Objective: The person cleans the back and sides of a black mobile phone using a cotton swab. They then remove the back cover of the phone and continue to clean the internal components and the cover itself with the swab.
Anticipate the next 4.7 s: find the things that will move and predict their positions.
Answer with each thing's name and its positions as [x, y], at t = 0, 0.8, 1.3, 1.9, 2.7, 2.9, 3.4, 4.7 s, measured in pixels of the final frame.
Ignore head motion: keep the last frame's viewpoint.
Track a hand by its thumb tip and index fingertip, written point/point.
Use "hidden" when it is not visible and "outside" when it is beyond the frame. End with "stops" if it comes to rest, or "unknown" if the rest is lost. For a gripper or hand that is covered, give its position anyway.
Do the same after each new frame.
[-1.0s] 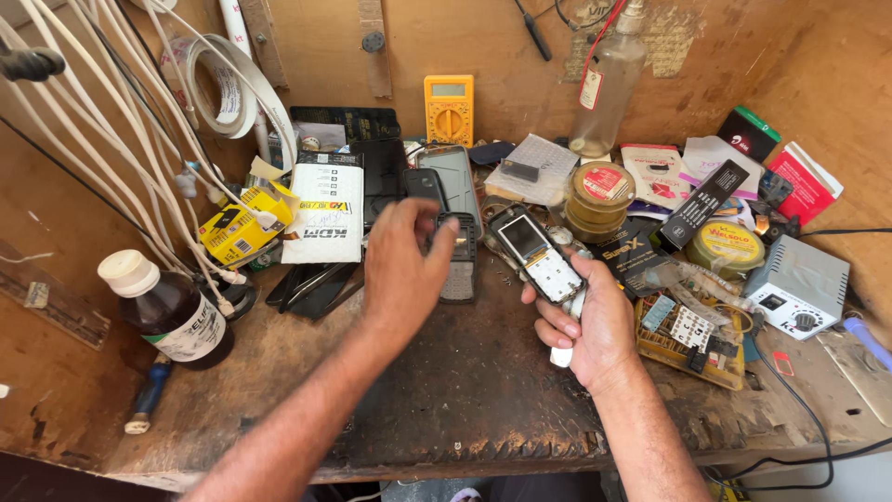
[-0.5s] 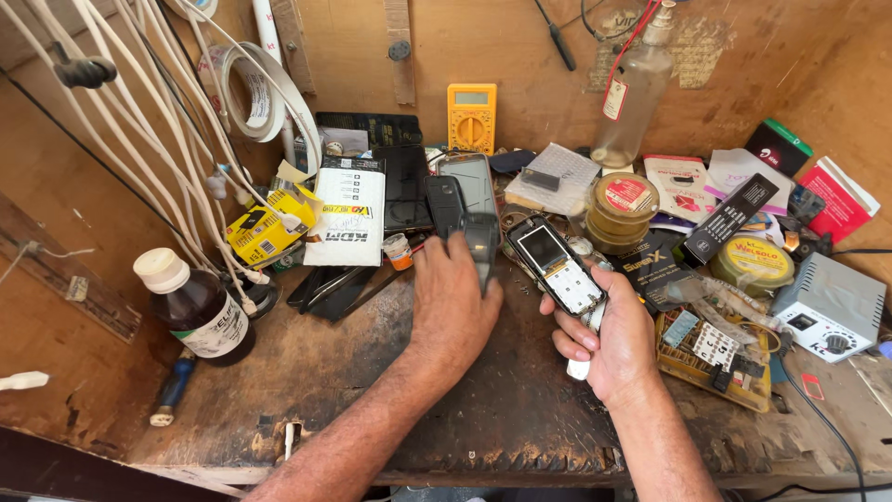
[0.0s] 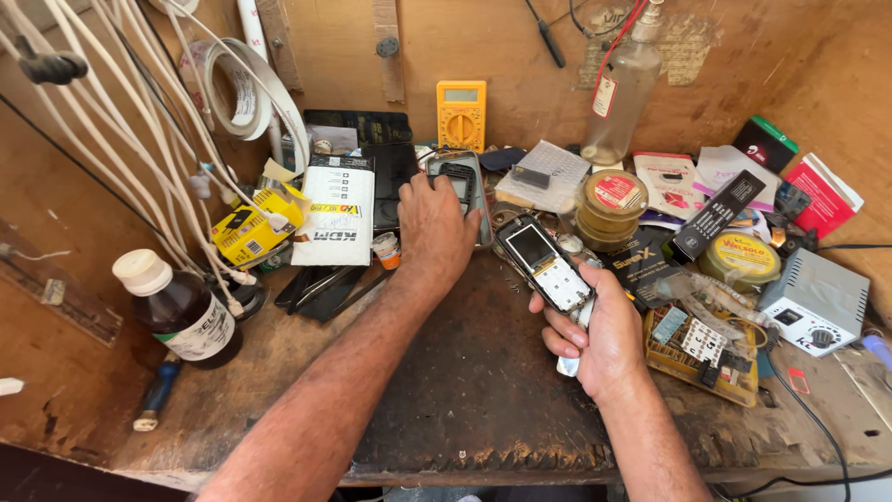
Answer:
black phone body with exposed white keypad: [546, 266] [495, 275] [446, 287] [464, 293] [462, 291] [460, 293] stops
white and teal glue tube: [574, 344] [562, 327] [580, 318] [540, 272] [549, 292] stops
left hand: [479, 213]/[445, 190] [455, 272]/[450, 228] [436, 298]/[414, 264] [461, 317]/[441, 270] [466, 316]/[443, 257] [464, 317]/[441, 259] stops
right hand: [588, 269]/[549, 261] [569, 254]/[526, 274] [610, 252]/[557, 262] [528, 275]/[538, 243] [596, 256]/[590, 252] [605, 249]/[608, 249] [561, 273]/[569, 266] [532, 271]/[536, 265]

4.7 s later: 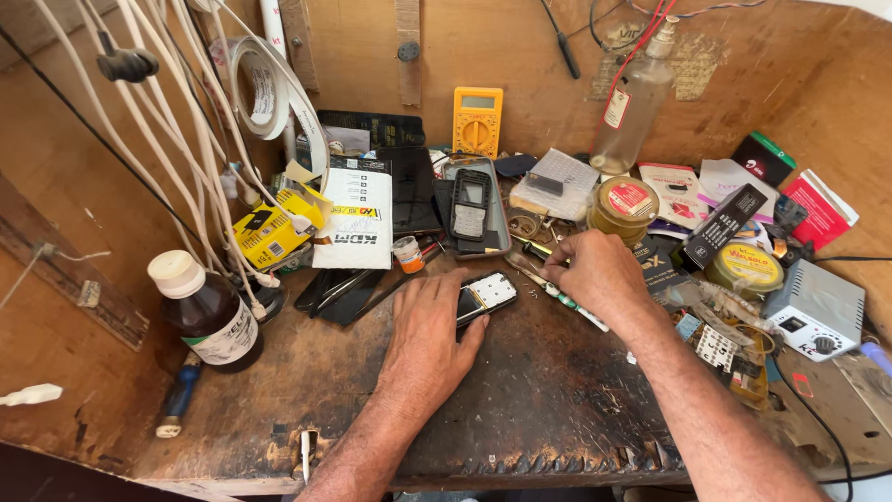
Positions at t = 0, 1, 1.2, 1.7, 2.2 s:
small thin metal tool: hidden [530, 264] [527, 278] [520, 291] [522, 289]
right hand: [547, 277]/[551, 271] [536, 279]/[536, 269] [535, 287]/[534, 284] stops

